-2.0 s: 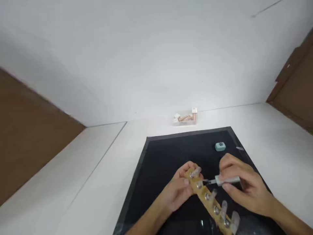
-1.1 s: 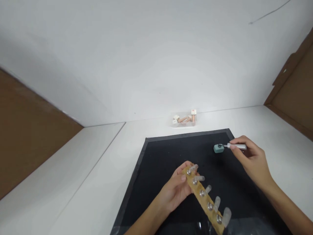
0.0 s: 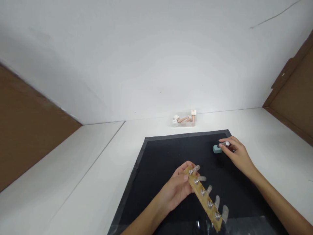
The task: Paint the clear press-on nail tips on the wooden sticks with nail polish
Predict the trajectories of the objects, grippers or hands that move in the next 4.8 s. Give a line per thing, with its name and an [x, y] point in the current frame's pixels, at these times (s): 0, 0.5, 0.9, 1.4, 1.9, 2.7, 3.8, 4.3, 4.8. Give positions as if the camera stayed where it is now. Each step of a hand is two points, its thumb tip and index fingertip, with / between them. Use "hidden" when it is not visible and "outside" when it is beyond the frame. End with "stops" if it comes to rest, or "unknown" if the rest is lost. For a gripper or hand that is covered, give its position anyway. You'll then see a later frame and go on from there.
wooden nail stand with clear nail tips: [204, 198] [204, 198] [204, 195] [204, 190] [202, 185] [202, 188] [201, 190] stops
nail polish brush with silver cap: [225, 144] [224, 143] [227, 143] [227, 142] [228, 143] [230, 144] [220, 179] stops
left hand: [189, 177]/[191, 169] [188, 177]/[191, 168] [189, 174]/[190, 167] [198, 170]/[196, 172] [199, 168]/[195, 169] [198, 172]/[198, 167] [194, 171]/[198, 163] [193, 171]/[197, 163] [192, 172]/[196, 164]
right hand: [220, 144]/[218, 143] [218, 144]/[217, 142] [222, 142]/[220, 142] [222, 142]/[221, 142] [223, 143]/[221, 143] [227, 143]/[224, 141] [219, 181]/[215, 180] [217, 180]/[215, 181] [219, 179]/[217, 179]

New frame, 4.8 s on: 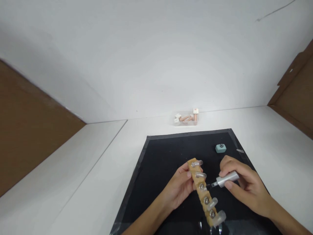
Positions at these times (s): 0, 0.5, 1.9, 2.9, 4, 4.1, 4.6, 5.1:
nail polish brush with silver cap: [225, 180] [230, 172] [229, 142] [231, 142] [223, 177] stops
right hand: [223, 180]/[221, 181] [226, 170]/[225, 173] [225, 142]/[223, 141] [227, 142]/[225, 141] [224, 179]/[218, 176] [223, 179]/[217, 177] [223, 179]/[217, 178] [225, 176]/[219, 175]

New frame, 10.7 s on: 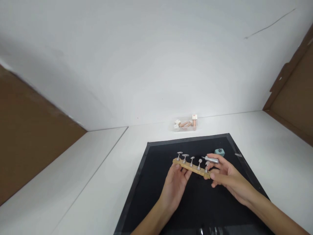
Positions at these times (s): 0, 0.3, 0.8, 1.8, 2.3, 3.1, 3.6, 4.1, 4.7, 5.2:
wooden nail stand with clear nail tips: [192, 168] [192, 168] [189, 174] [193, 179] [196, 187] [203, 195] [201, 191] [201, 185] [195, 173] [194, 172]
nail polish brush with silver cap: [210, 159] [211, 161] [209, 164] [224, 148] [229, 146] [227, 143] [227, 143] [223, 144] [221, 146] [226, 145]
left hand: [181, 161]/[182, 160] [182, 163]/[182, 160] [194, 179]/[189, 166] [202, 191]/[192, 176] [204, 198]/[193, 185] [209, 209]/[198, 192] [208, 202]/[200, 189] [208, 197]/[199, 183] [202, 181]/[196, 169] [200, 179]/[195, 166]
right hand: [208, 173]/[207, 156] [208, 175]/[207, 158] [208, 183]/[205, 163] [220, 157]/[220, 148] [226, 149]/[222, 142] [228, 145]/[228, 138] [230, 144]/[231, 142] [225, 147]/[223, 143] [224, 148]/[222, 144] [228, 146]/[230, 142]

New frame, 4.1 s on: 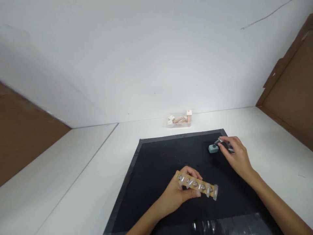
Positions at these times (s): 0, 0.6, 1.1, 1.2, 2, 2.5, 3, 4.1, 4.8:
wooden nail stand with clear nail tips: [196, 184] [190, 172] stops
nail polish brush with silver cap: [219, 141] [217, 142] [221, 141] [221, 146] [209, 165] [212, 160] [220, 140] [220, 142] [211, 161]
left hand: [204, 196]/[194, 181] [197, 180]/[190, 167] [195, 178]/[190, 164] [196, 180]/[190, 164] [196, 183]/[191, 166] [196, 183]/[191, 167] [198, 185]/[192, 168] [197, 182]/[191, 166] [196, 182]/[190, 166]
right hand: [221, 143]/[219, 140] [219, 144]/[217, 140] [224, 143]/[226, 138] [223, 146]/[225, 142] [211, 162]/[213, 158] [213, 158]/[215, 154] [222, 142]/[223, 139] [223, 143]/[223, 139] [212, 159]/[214, 155]

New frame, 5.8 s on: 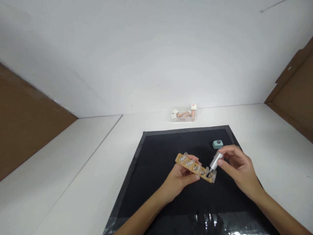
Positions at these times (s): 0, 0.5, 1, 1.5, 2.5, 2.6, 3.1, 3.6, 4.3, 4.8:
nail polish brush with silver cap: [215, 163] [218, 159] [216, 163] [216, 162] [218, 158] [222, 156] [220, 164] [221, 163] [222, 161] [221, 166]
left hand: [203, 178]/[196, 162] [203, 180]/[196, 164] [205, 181]/[198, 165] [206, 182]/[201, 169] [204, 182]/[198, 166] [203, 182]/[197, 166] [203, 184]/[198, 169] [203, 183]/[198, 167] stops
right hand: [216, 159]/[219, 156] [218, 156]/[221, 153] [216, 159]/[218, 157] [217, 158]/[219, 155] [219, 154]/[223, 152] [223, 150]/[226, 148] [221, 160]/[221, 156] [222, 160]/[221, 155] [222, 158]/[222, 153] [224, 163]/[223, 158]

